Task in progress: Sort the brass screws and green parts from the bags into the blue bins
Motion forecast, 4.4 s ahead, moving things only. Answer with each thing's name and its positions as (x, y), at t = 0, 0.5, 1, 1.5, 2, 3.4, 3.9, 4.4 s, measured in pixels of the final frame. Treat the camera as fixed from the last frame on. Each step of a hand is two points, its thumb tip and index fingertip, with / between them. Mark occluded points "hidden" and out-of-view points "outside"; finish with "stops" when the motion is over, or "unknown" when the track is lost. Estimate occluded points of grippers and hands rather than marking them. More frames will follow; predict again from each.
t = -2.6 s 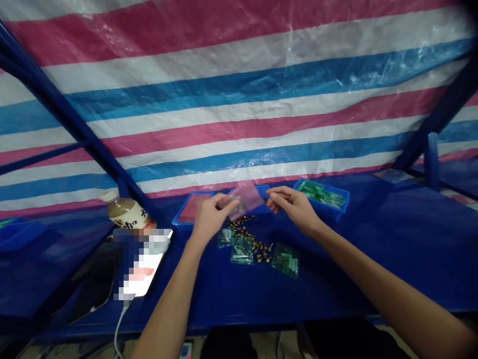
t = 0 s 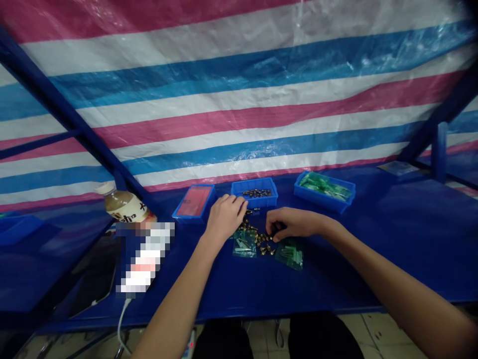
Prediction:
left hand: (246, 203)/(243, 205) (259, 212)/(259, 209) (263, 213)/(262, 208) (260, 209)/(257, 198) (253, 206)/(251, 195) (261, 211)/(260, 206) (263, 214)/(259, 208) (244, 207)/(248, 202)
right hand: (275, 241)/(271, 237) (272, 221)/(270, 221) (265, 206)/(264, 213) (274, 192)/(273, 187) (266, 231)/(267, 232) (262, 207)/(260, 207) (265, 204)/(265, 208) (268, 206)/(262, 203)

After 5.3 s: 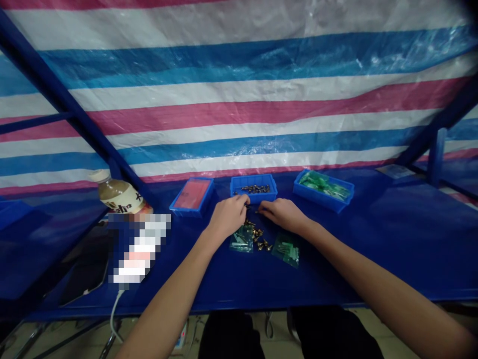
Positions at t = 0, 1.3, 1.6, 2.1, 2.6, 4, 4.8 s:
pile of brass screws: (256, 234) (256, 234) (256, 234) (256, 234) (256, 234) (266, 230) (262, 231)
left hand: (242, 206)/(248, 205) (258, 209)/(257, 206) (257, 209)/(256, 207) (231, 190)/(233, 185) (229, 201)/(226, 205) (261, 211)/(271, 214) (245, 201)/(252, 199)
right hand: (262, 212)/(261, 211) (262, 206)/(260, 203) (261, 206)/(259, 210) (266, 193)/(266, 185) (271, 194)/(267, 192) (268, 195)/(264, 192) (271, 218)/(265, 218)

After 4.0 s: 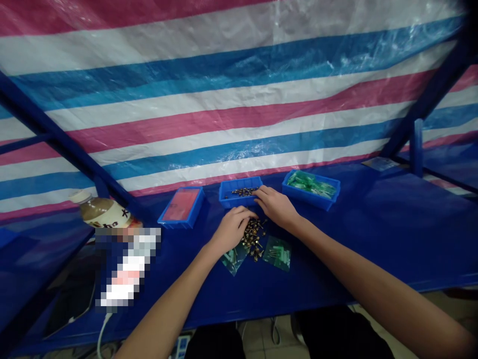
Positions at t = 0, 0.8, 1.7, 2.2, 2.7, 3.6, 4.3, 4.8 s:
left hand: (249, 217)/(260, 219) (233, 208)/(240, 205) (247, 217)/(245, 209) (248, 215)/(248, 214) (247, 216)/(246, 215) (240, 209)/(242, 204) (237, 207)/(238, 204) (237, 208)/(239, 206)
right hand: (256, 200)/(252, 197) (260, 222)/(255, 223) (249, 212)/(249, 202) (251, 211)/(248, 208) (250, 213)/(251, 214) (266, 189)/(262, 183) (283, 189)/(282, 191) (292, 187)/(293, 187)

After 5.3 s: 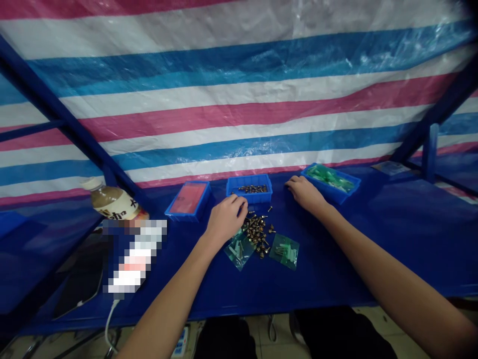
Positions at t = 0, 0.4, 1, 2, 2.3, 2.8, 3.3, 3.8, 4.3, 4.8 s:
blue bin of pink bags: (188, 201) (188, 201) (188, 201) (197, 201) (196, 202) (196, 206) stops
blue bin of green bags: (331, 182) (331, 182) (329, 183) (308, 193) stops
left hand: (246, 204)/(247, 205) (246, 205)/(247, 206) (236, 196)/(236, 195) (221, 202)/(217, 199) (221, 203)/(214, 204) (232, 194)/(227, 193) (257, 213)/(252, 207) (251, 206)/(253, 201) (249, 213)/(249, 213) (250, 207)/(253, 203)
right hand: (291, 188)/(284, 186) (281, 181)/(275, 179) (309, 182)/(306, 174) (281, 192)/(280, 191) (281, 189)/(284, 190) (272, 210)/(268, 211) (258, 208)/(256, 207) (261, 194)/(258, 196) (259, 200)/(257, 203) (257, 203)/(254, 208)

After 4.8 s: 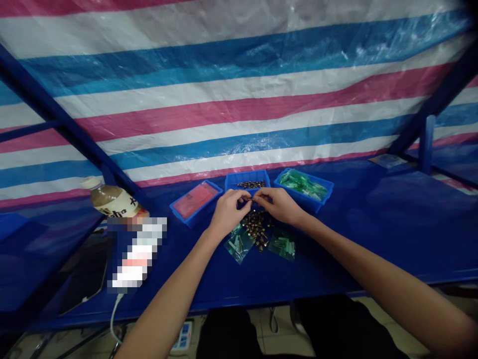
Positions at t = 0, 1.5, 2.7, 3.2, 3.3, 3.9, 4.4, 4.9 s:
left hand: (249, 202)/(251, 198) (250, 206)/(251, 207) (254, 205)/(256, 207) (255, 202)/(258, 202) (255, 202)/(258, 202) (256, 201)/(256, 199) stops
right hand: (255, 198)/(253, 203) (254, 204)/(254, 208) (263, 206)/(261, 207) (260, 204)/(255, 204) (260, 204)/(255, 203) (260, 201)/(251, 199) stops

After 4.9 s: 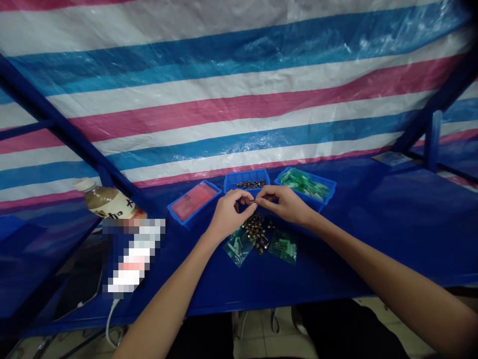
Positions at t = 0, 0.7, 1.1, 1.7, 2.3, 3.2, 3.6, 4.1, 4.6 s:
left hand: (255, 204)/(253, 202) (243, 196)/(245, 198) (242, 213)/(247, 211) (248, 204)/(247, 203) (249, 205)/(252, 204) (245, 207)/(250, 210) (246, 203)/(247, 204) (251, 202)/(251, 200) (253, 205)/(253, 202)
right hand: (258, 201)/(257, 204) (267, 185)/(264, 185) (259, 201)/(254, 201) (256, 202)/(251, 198) (257, 203)/(256, 206) (259, 208)/(252, 212) (260, 205)/(251, 209) (253, 203)/(250, 198) (255, 201)/(255, 205)

